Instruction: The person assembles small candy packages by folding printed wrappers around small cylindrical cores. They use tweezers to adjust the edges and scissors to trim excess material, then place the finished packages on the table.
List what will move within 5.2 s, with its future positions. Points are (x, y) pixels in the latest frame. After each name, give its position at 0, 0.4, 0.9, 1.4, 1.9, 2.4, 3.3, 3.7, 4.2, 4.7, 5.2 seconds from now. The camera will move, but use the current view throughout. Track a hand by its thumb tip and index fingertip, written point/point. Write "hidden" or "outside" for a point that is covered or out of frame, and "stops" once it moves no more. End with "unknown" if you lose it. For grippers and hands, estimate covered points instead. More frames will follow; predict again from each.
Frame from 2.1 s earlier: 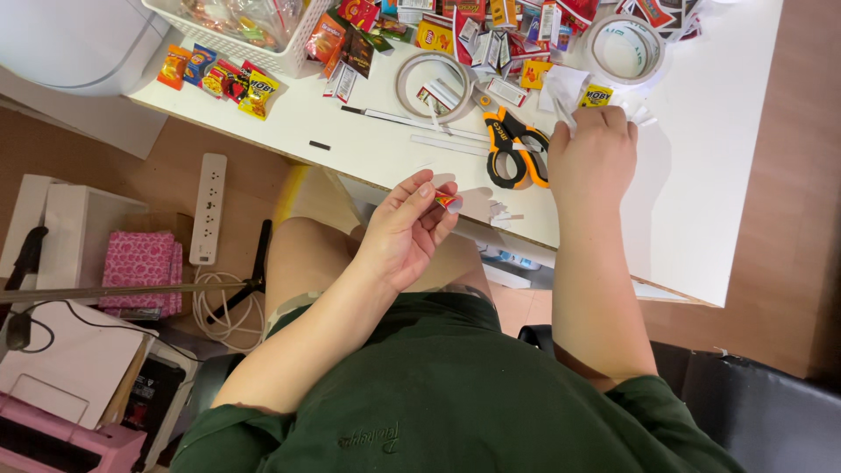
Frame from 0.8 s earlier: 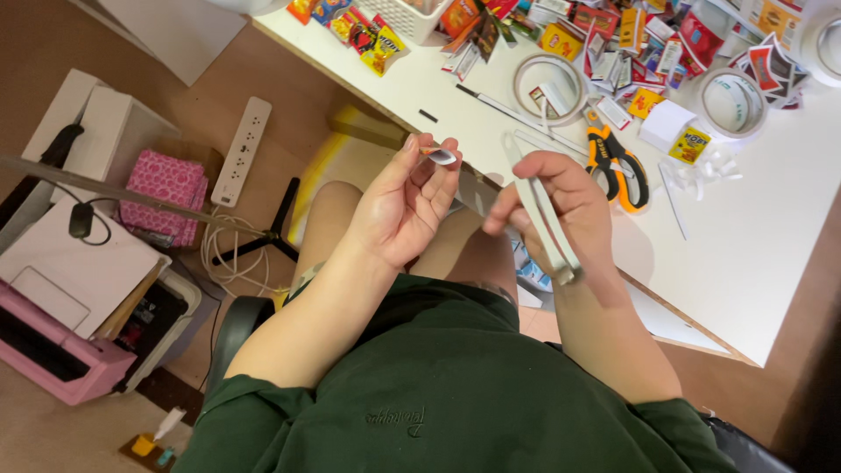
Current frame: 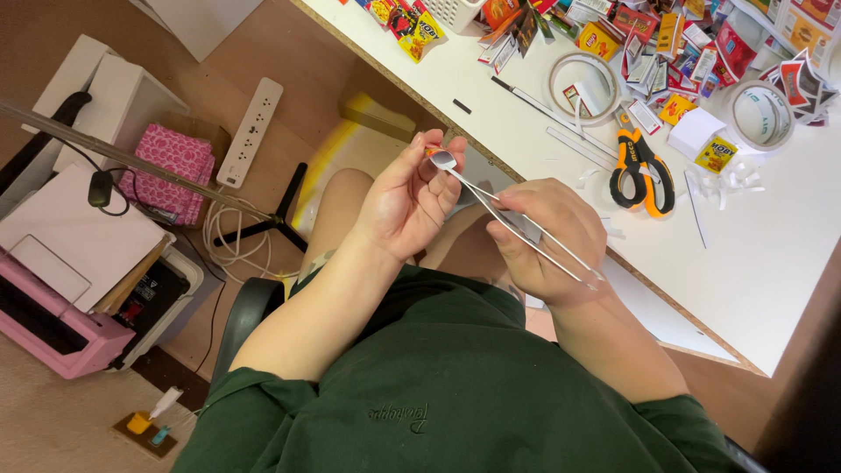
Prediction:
small red printed wrapper packet: (440, 158) (452, 162) (449, 157) (451, 173) (455, 162) (439, 155) (443, 140) (439, 120) (464, 106) stops
long metal tweezers: (523, 227) (498, 226) (500, 246) (499, 264) (519, 241) (580, 221) hidden hidden hidden (533, 122) (533, 122)
small black strip: (461, 106) (461, 106) (461, 106) (461, 106) (461, 106) (461, 106) (461, 106) (455, 107) (496, 133) (496, 158) (489, 161)
left hand: (419, 140)/(440, 134) (434, 149)/(448, 130) (438, 150)/(461, 130) (439, 167)/(463, 137) (440, 155)/(454, 137) (422, 140)/(443, 134) (422, 134)/(426, 124) (422, 124)/(420, 113) (455, 112)/(448, 104) (473, 149)/(477, 152) (477, 171)/(483, 178)
right hand: (487, 220)/(503, 199) (463, 201)/(471, 187) (467, 216)/(469, 207) (472, 236)/(466, 228) (486, 221)/(493, 206) (545, 215)/(550, 198) (514, 121)/(526, 97) (466, 132)/(466, 111) (505, 139)/(504, 137) (508, 161)/(505, 165) (504, 153)/(508, 147)

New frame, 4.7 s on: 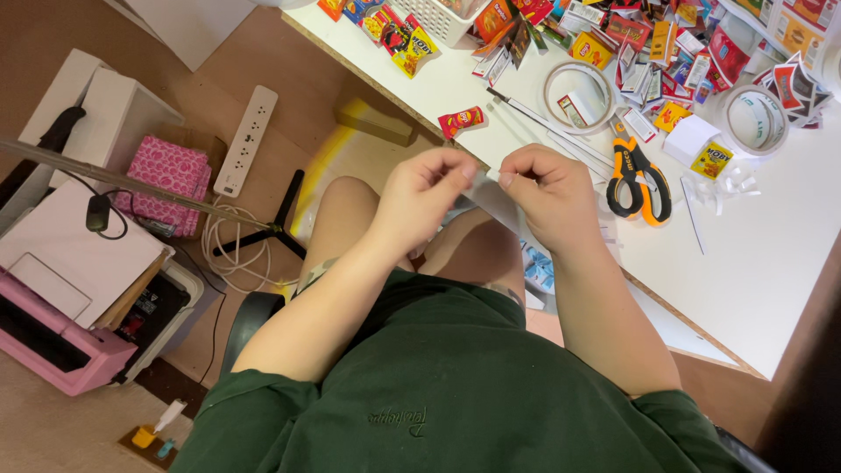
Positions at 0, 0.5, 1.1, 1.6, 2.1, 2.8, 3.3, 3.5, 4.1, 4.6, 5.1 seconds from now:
small black strip: (493, 173) (484, 180) (484, 187) (482, 202) (484, 204) (491, 217) (522, 200) (533, 194) (550, 187) (554, 194) (545, 199)
left hand: (469, 165)/(474, 167) (473, 188)/(480, 195) (481, 194)/(481, 198) (476, 208)/(471, 214) (481, 213)/(474, 218) (483, 211)/(477, 220) (496, 206)/(495, 210) (526, 200)/(523, 188) (537, 193)/(537, 186) (539, 200)/(536, 196) (537, 206)/(532, 196)
right hand: (504, 175)/(502, 180) (500, 170)/(504, 164) (492, 190)/(491, 189) (491, 204)/(489, 208) (495, 208)/(493, 219) (502, 199)/(497, 214) (595, 172)/(589, 175) (584, 181)/(580, 181) (607, 189)/(603, 185) (580, 198)/(576, 202) (569, 186)/(567, 179)

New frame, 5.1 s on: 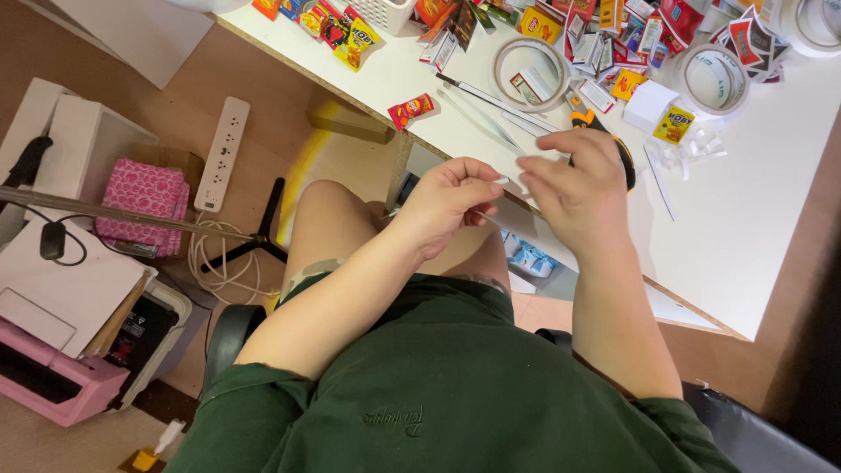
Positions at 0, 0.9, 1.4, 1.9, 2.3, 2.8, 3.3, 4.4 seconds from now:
small red printed wrapper packet: (411, 110) (415, 111) (414, 149) (420, 184) (425, 191) (429, 191) (436, 194) (395, 166)
small black strip: (501, 181) (519, 151) (489, 165) (451, 195) (445, 191) hidden hidden hidden
left hand: (499, 190)/(494, 180) (424, 131)/(404, 106) (423, 163)/(416, 132) (431, 193)/(429, 155) (428, 197)/(427, 166) (433, 197)/(432, 168) (438, 200)/(440, 171) (382, 159)/(411, 134)
right hand: (526, 166)/(521, 160) (537, 157)/(532, 156) (506, 169)/(502, 166) (467, 200)/(465, 198) (458, 197)/(457, 198) (464, 189)/(466, 194) (463, 191)/(463, 175) (496, 148)/(500, 142)

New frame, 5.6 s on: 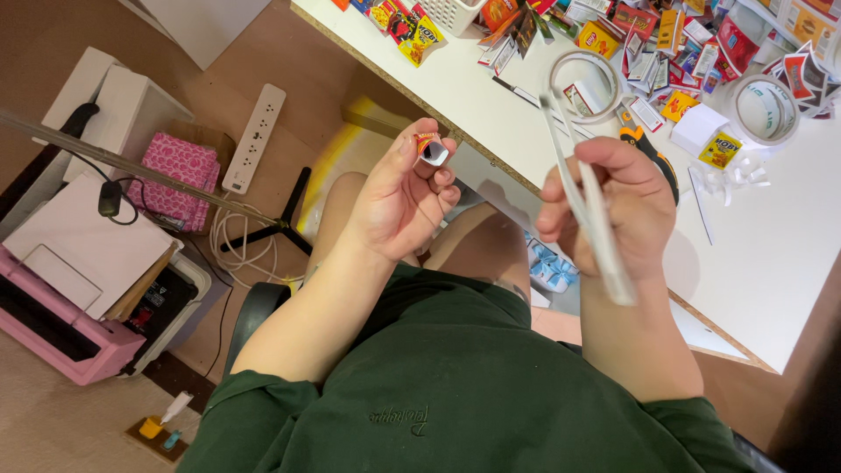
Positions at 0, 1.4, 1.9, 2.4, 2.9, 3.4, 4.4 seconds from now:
small red printed wrapper packet: (431, 148) (442, 159) (444, 164) stops
long metal tweezers: (587, 204) (512, 239) (542, 238) (526, 246) (523, 236) (516, 228) (522, 227)
left hand: (410, 142)/(433, 124) (428, 153)/(443, 135) (424, 151)/(445, 139) (426, 150)/(443, 141) (431, 153)/(450, 144) stops
right hand: (579, 207)/(585, 153) (472, 218)/(467, 206) (492, 220)/(497, 208) (483, 219)/(481, 213) (482, 214)/(479, 204) (468, 204)/(481, 194) (485, 204)/(492, 196)

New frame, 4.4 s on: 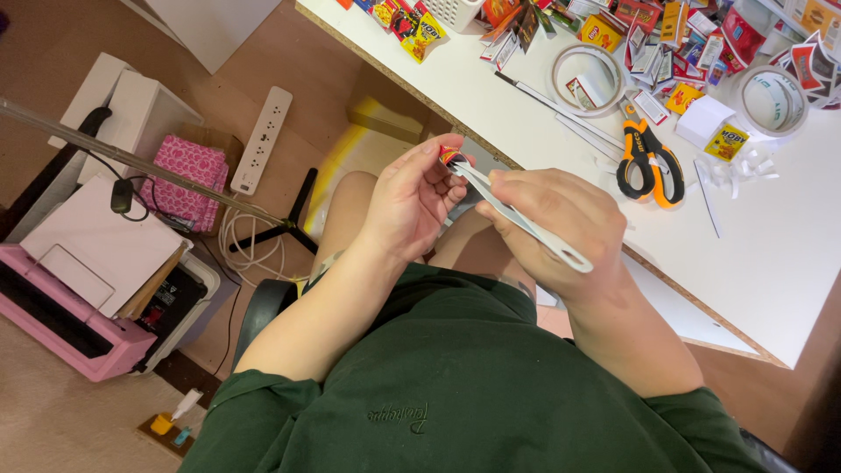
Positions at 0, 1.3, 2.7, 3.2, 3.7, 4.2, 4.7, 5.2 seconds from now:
small red printed wrapper packet: (452, 159) (455, 168) (462, 169) (453, 173) (442, 174) (459, 178) (455, 190) (451, 201)
long metal tweezers: (524, 218) (555, 229) (574, 232) (600, 220) (586, 219) (562, 234) (545, 259) (541, 272)
left hand: (432, 147)/(456, 139) (435, 154)/(458, 145) (439, 161)/(458, 145) (425, 157)/(445, 161) (426, 154)/(446, 166) (439, 171)/(457, 157) (437, 186)/(456, 171) (436, 191)/(452, 179)
right hand: (487, 196)/(494, 188) (509, 211)/(514, 207) (517, 224)/(535, 218) (552, 213)/(579, 195) (541, 213)/(568, 190) (516, 226)/(543, 209) (485, 239)/(504, 223) (478, 251)/(492, 232)

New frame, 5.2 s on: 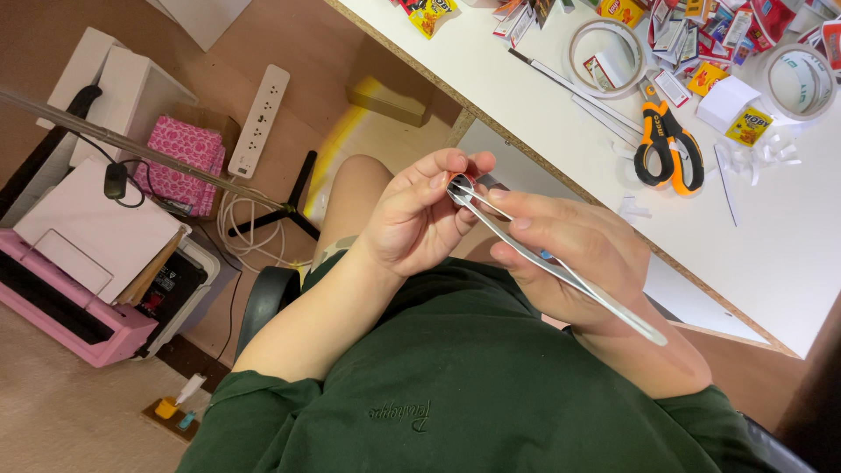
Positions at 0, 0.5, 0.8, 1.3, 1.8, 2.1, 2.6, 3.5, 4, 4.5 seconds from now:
small red printed wrapper packet: (460, 188) (458, 186) (458, 186) (459, 189) (461, 178) (465, 187) (468, 184) (466, 163) (469, 153) (471, 150)
long metal tweezers: (560, 267) (532, 288) (525, 291) (541, 289) (561, 279) (565, 259) (562, 262) (593, 250) (674, 129) (678, 74)
left hand: (444, 177)/(462, 165) (444, 179)/(461, 168) (446, 178)/(463, 168) (446, 179)/(463, 167) (443, 172)/(458, 159) (447, 179)/(463, 164) (449, 177)/(462, 163) (444, 162)/(455, 145) (461, 162)/(469, 139) (454, 149)/(463, 140)
right hand: (493, 244)/(508, 224) (482, 258)/(489, 240) (479, 260)/(487, 245) (495, 254)/(503, 240) (508, 253)/(525, 239) (510, 237)/(526, 223) (510, 235)/(520, 223) (543, 221)/(554, 216) (634, 107)/(646, 103) (672, 76)/(662, 68)

